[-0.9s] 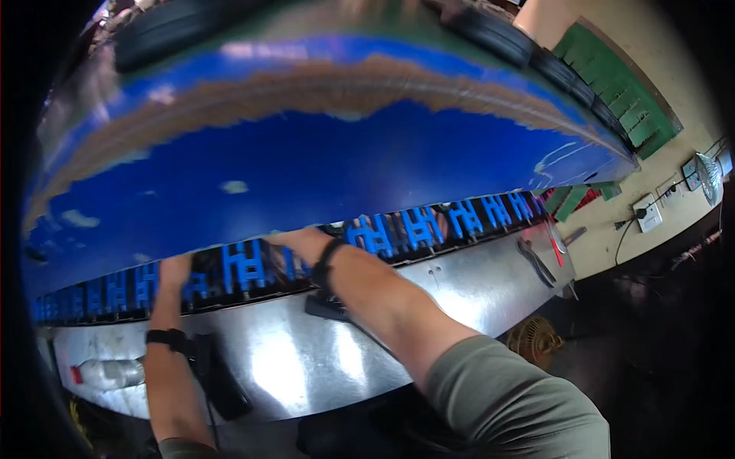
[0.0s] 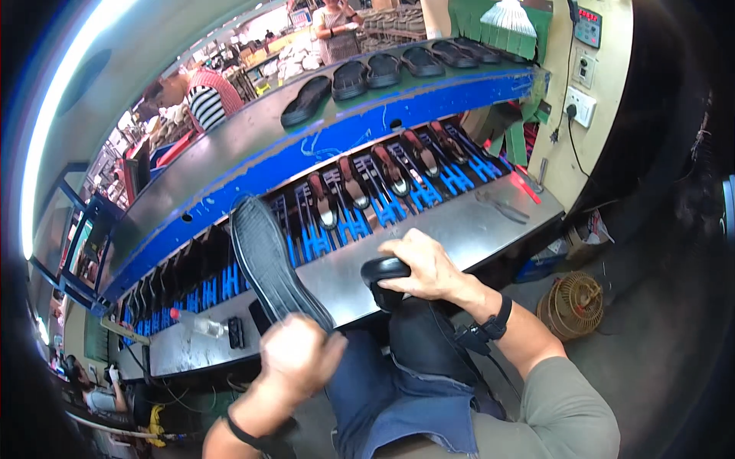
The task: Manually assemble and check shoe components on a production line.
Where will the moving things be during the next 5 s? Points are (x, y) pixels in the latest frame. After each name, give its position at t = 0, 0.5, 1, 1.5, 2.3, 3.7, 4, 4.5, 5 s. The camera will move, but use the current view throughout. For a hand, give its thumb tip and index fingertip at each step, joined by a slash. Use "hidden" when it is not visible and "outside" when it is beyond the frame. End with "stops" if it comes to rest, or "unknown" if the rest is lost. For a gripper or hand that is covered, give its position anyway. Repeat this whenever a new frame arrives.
black rubber shoe sole: (270, 266) (352, 380) (321, 394) (333, 390) (342, 393) (373, 356) (368, 363) (333, 389) (361, 399)
black shoe upper on green last: (385, 279) (424, 365) (419, 347) (390, 412) (397, 411) (430, 374) (417, 373) (315, 407) (338, 407)
left hand: (338, 341)/(322, 339) (319, 348)/(307, 341) (264, 366)/(305, 352) (306, 378)/(349, 365) (323, 389)/(360, 372) (377, 391)/(367, 339) (381, 405)/(354, 343) (269, 391)/(308, 359) (292, 381)/(341, 364)
right hand: (391, 283)/(388, 253) (435, 349)/(410, 357) (442, 315)/(399, 343) (404, 389)/(388, 399) (405, 387)/(392, 400) (437, 340)/(396, 352) (429, 338)/(386, 351) (343, 403)/(339, 376) (338, 379)/(314, 355)

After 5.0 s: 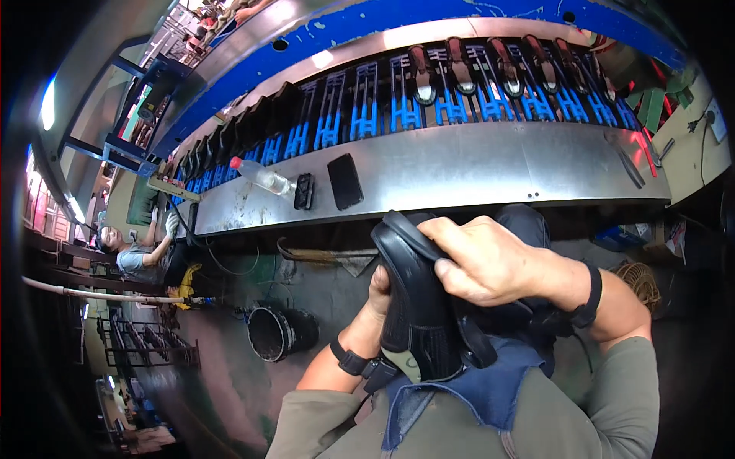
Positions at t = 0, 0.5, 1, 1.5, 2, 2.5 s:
black rubber shoe sole: (462, 308) (467, 262) (460, 263) (469, 268) (474, 217) (468, 237)
black shoe upper on green last: (416, 308) (441, 263) (454, 246) (465, 230) (471, 206) (468, 266)
left hand: (371, 259)/(435, 253) (420, 215)/(449, 222) (438, 197)/(454, 199) (455, 308)/(460, 296) (466, 230)/(463, 212) (436, 225)/(455, 213)
right hand: (441, 272)/(421, 232) (482, 317)/(455, 291) (471, 190)/(462, 202) (483, 308)/(487, 293) (475, 228)/(486, 209) (476, 228)/(468, 206)

